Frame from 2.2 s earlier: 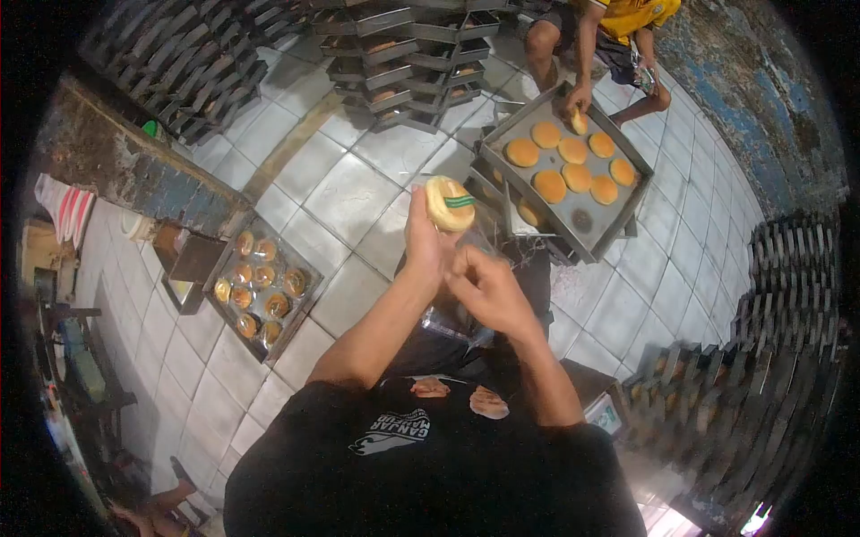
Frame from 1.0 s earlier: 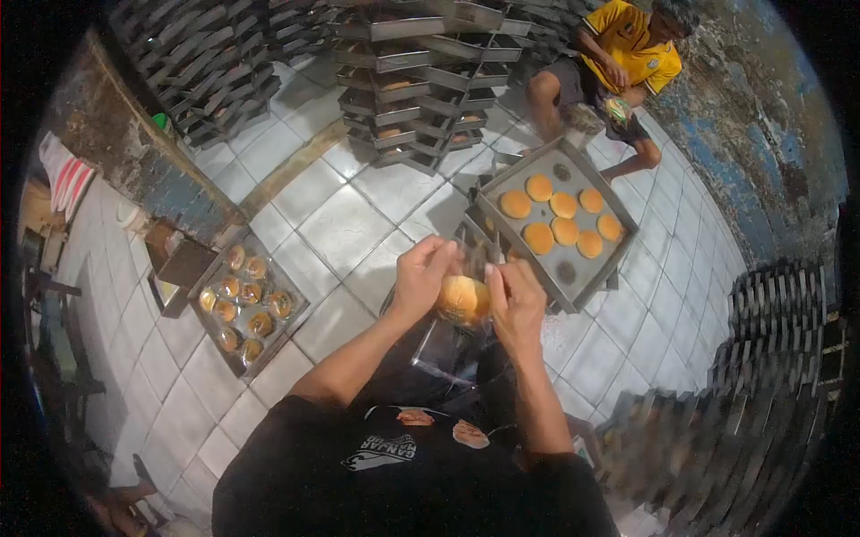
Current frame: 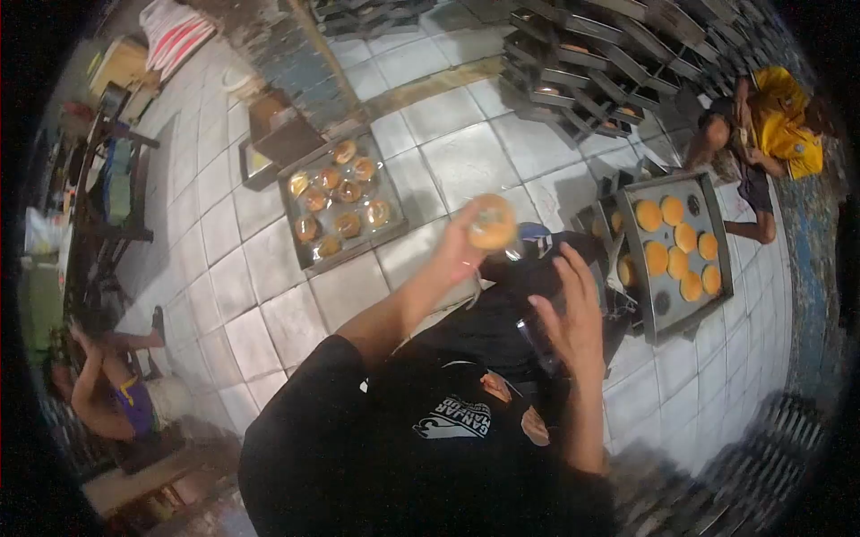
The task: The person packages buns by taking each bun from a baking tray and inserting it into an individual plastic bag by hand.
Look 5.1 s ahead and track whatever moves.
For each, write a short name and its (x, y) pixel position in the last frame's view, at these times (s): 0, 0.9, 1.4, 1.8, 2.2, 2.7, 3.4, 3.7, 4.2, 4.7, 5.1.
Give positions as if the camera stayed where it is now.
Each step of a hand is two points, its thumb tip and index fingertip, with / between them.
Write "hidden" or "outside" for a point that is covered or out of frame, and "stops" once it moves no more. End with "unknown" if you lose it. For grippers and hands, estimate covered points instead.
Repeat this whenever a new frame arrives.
bun in clear bag: (490, 224) (379, 211) stops
round golden bun: (656, 258) (656, 258) (656, 258) (656, 258) (656, 258) (656, 258) (675, 256) (602, 299) (582, 253) (592, 219) (576, 263)
clear bag with green label: hidden hidden hidden hidden (521, 336) (562, 235) (562, 221) (575, 232) (561, 209) (580, 216) (561, 262)
thin stack of clear bags: (540, 342) (581, 315) (547, 335) (550, 343) (515, 361) (529, 343) stops
left hand: (477, 202)/(495, 203) (573, 334)/(575, 326) (538, 341)/(534, 336) (551, 348)/(547, 346) (526, 359)/(522, 345) (604, 249)/(599, 266) (596, 222)/(600, 234) (609, 217)/(610, 225) (589, 243)/(612, 258) (595, 198)/(624, 216) (585, 227)/(615, 253)
right hand: (539, 299)/(559, 261) (614, 345)/(641, 317) (562, 370)/(573, 354) (583, 375)/(575, 371) (615, 373)/(612, 363) (667, 302)/(675, 301) (681, 256)/(685, 253) (614, 318)/(636, 300) (582, 298)/(603, 271) (605, 305)/(613, 292) (613, 309)/(638, 295)

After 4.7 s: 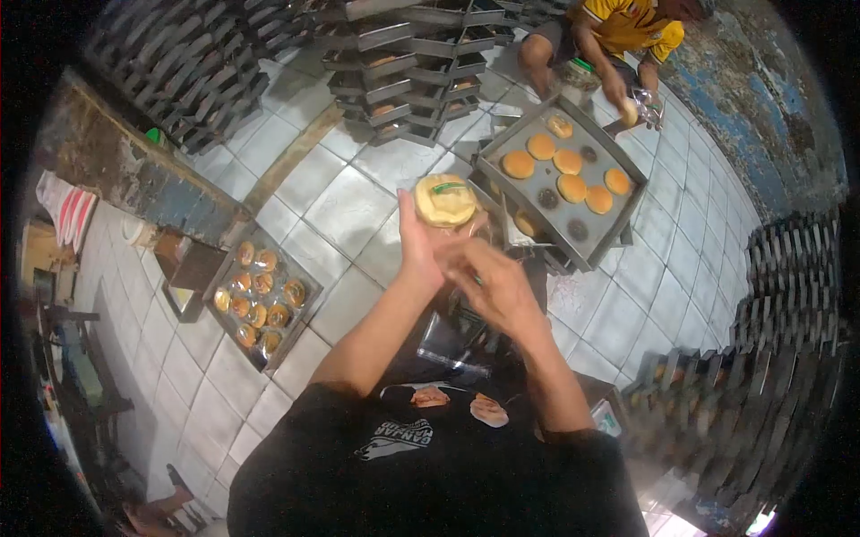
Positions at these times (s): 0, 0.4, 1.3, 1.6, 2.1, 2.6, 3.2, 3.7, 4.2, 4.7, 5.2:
round golden bun: (445, 201) (452, 247) (454, 261) (505, 257) (587, 225) stops
round golden bun: (517, 164) (517, 164) (517, 164) (517, 164) (517, 164) (517, 164) (517, 164) (509, 163) (504, 193) (464, 243) (458, 211)
clear bag with green label: (447, 204) (453, 252) (455, 265) (505, 258) (587, 225) stops
clear bag with green label: hidden hidden hidden hidden hidden (499, 366) (455, 215) (453, 222) (420, 189) (455, 207) (464, 218)
left hand: (409, 187)/(452, 184) (413, 216)/(455, 221) (416, 257)/(420, 268) (464, 244)/(470, 240) (459, 316)/(479, 305) (458, 354)/(472, 333) (431, 226)/(443, 238) (437, 224)/(450, 230) (414, 195)/(424, 200) (448, 212)/(468, 216) (445, 206)/(465, 200)
right hand: (461, 271)/(457, 256) (472, 270)/(483, 245) (485, 270)/(488, 293) (513, 266)/(520, 250) (500, 330)/(506, 308) (568, 333)/(559, 324) (557, 226)/(557, 232) (511, 152)/(517, 158) (499, 197)/(513, 182) (468, 271)/(472, 242) (474, 240)/(467, 214)

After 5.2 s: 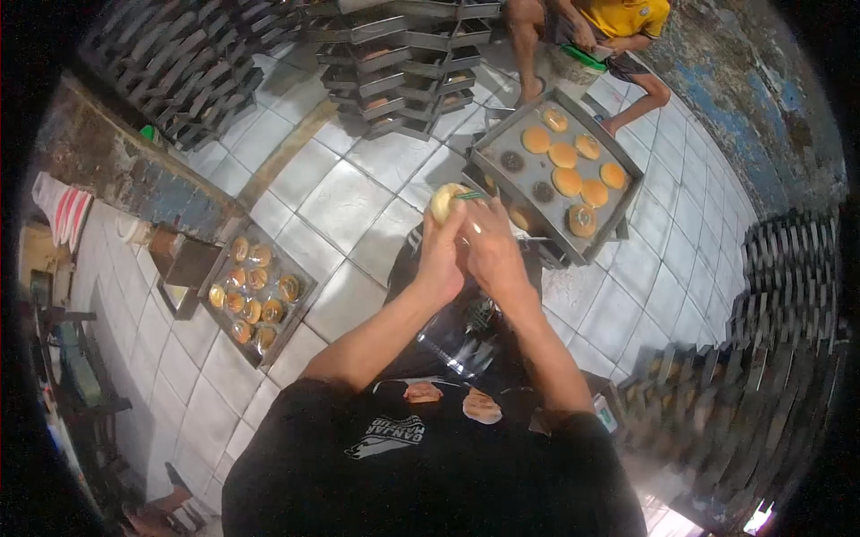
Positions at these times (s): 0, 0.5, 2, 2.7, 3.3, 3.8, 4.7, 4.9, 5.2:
round golden bun: (450, 204) (422, 201) (462, 269) (483, 236) (506, 161) stops
round golden bun: (594, 192) (594, 192) (594, 192) (594, 192) (594, 192) (594, 192) (594, 211) (527, 238) (487, 253)
clear bag with green label: (457, 211) (425, 207) (465, 262) (483, 238) (506, 161) stops
clear bag with green label: (464, 336) (464, 336) (464, 336) (464, 336) (487, 313) (457, 229) (463, 204) (458, 192) (476, 201)
left hand: (437, 199)/(458, 192) (383, 186)/(423, 180) (432, 201)/(441, 217) (437, 226)/(444, 226) (478, 309)/(484, 300) (461, 233)/(463, 244) (449, 214)/(459, 221) (449, 197)/(453, 203) (472, 209)/(494, 217)
right hand: (466, 233)/(459, 207) (431, 294)/(440, 295) (495, 203)/(488, 226) (506, 243)/(495, 250) (519, 315)/(521, 295) (595, 217)/(593, 220) (615, 213)/(598, 205) (521, 256)/(539, 225) (498, 269)/(502, 254)

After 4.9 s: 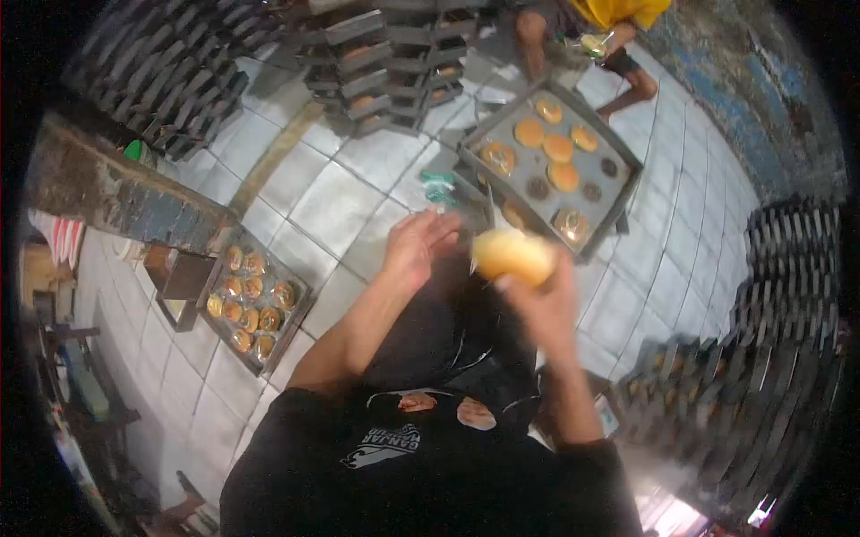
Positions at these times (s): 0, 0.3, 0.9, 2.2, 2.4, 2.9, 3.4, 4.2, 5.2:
round golden bun: (513, 258) (475, 268) (429, 214) (453, 255) (450, 242) (517, 201) (538, 195) stops
clear bag with green label: (443, 199) (464, 208) (438, 217) (456, 246) (451, 242) (517, 201) (538, 195) stops
thick stack of clear bags: hidden hidden hidden hidden hidden hidden (619, 428) (590, 428) (448, 320)
left hand: (432, 209)/(438, 213) (453, 226)/(478, 233) (417, 222)/(438, 209) (415, 210)/(425, 216) (387, 201)/(395, 210) (447, 210)/(452, 198) (471, 267)/(477, 248) (467, 262)/(467, 245) (416, 295)/(436, 287)
right hand: (506, 278)/(526, 243) (483, 290)/(485, 279) (442, 266)/(434, 238) (470, 224)/(479, 236) (488, 204)/(488, 226) (537, 239)/(536, 247) (573, 340)/(570, 336) (589, 419)/(588, 421) (482, 313)/(504, 288)

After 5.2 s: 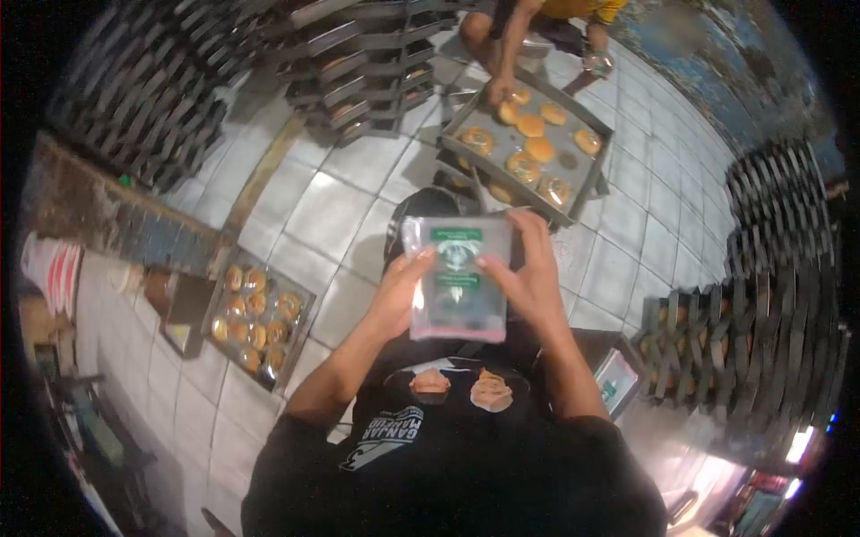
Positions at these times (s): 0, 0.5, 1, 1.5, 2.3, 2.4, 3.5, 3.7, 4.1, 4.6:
round golden bun: (539, 149) (539, 149) (539, 149) (531, 153) (469, 212) (434, 217) (430, 223) (440, 223) (435, 203) (547, 159)
clear bag with green label: hidden hidden (453, 199) (446, 192) (447, 185) (421, 190) (433, 227) (444, 222) (437, 206) (547, 161)
thick stack of clear bags: (458, 277) (465, 307) stops
left hand: (428, 248)/(444, 242) (457, 298)/(468, 276) (439, 197)/(446, 207) (437, 191)/(440, 200) (446, 182)/(472, 188) (414, 188)/(440, 189) (391, 202)/(427, 201) (412, 189)/(430, 188) (390, 185)/(393, 196) (455, 210)/(447, 187)
right hand: (491, 249)/(506, 221) (500, 300)/(500, 273) (544, 145)/(549, 150) (530, 141)/(534, 146) (484, 228)/(478, 206) (448, 249)/(439, 220) (446, 239)/(450, 227) (457, 203)/(458, 200) (477, 185)/(479, 201) (556, 188)/(563, 180)

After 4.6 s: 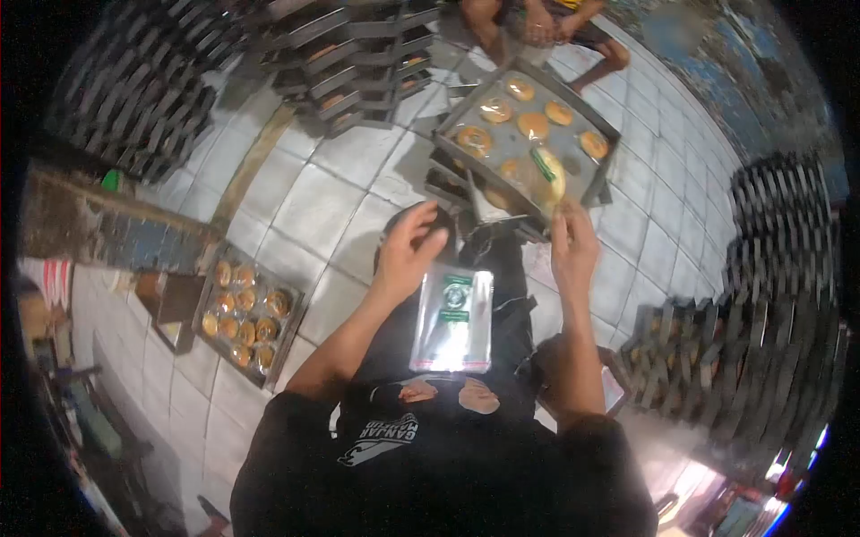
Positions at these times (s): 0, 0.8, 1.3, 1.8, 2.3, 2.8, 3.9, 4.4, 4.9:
round golden bun: (548, 175) (574, 161) stops
round golden bun: (533, 125) (533, 125) (529, 123) (525, 122) (457, 233) (425, 178) (428, 154) (414, 193) (382, 205)
clear bag with green label: (548, 175) (574, 161) stops
clear bag with green label: hidden (445, 237) (424, 231) (389, 210) (443, 189) (434, 184) (433, 154) (415, 202) (392, 208)
left hand: (441, 237)/(433, 208) (413, 240)/(416, 258) (398, 238)/(406, 250) (371, 207)/(383, 214) (429, 198)/(456, 201) (413, 173)/(426, 162) (392, 145)/(431, 143) (378, 179)/(404, 170) (343, 192)/(374, 178)
right hand: (555, 217)/(564, 206) (567, 225)/(574, 222) (537, 116)/(540, 126) (541, 127)/(529, 119) (473, 258)/(470, 239) (437, 224)/(427, 189) (431, 199)/(445, 199) (423, 291)/(438, 286) (426, 310)/(435, 307)

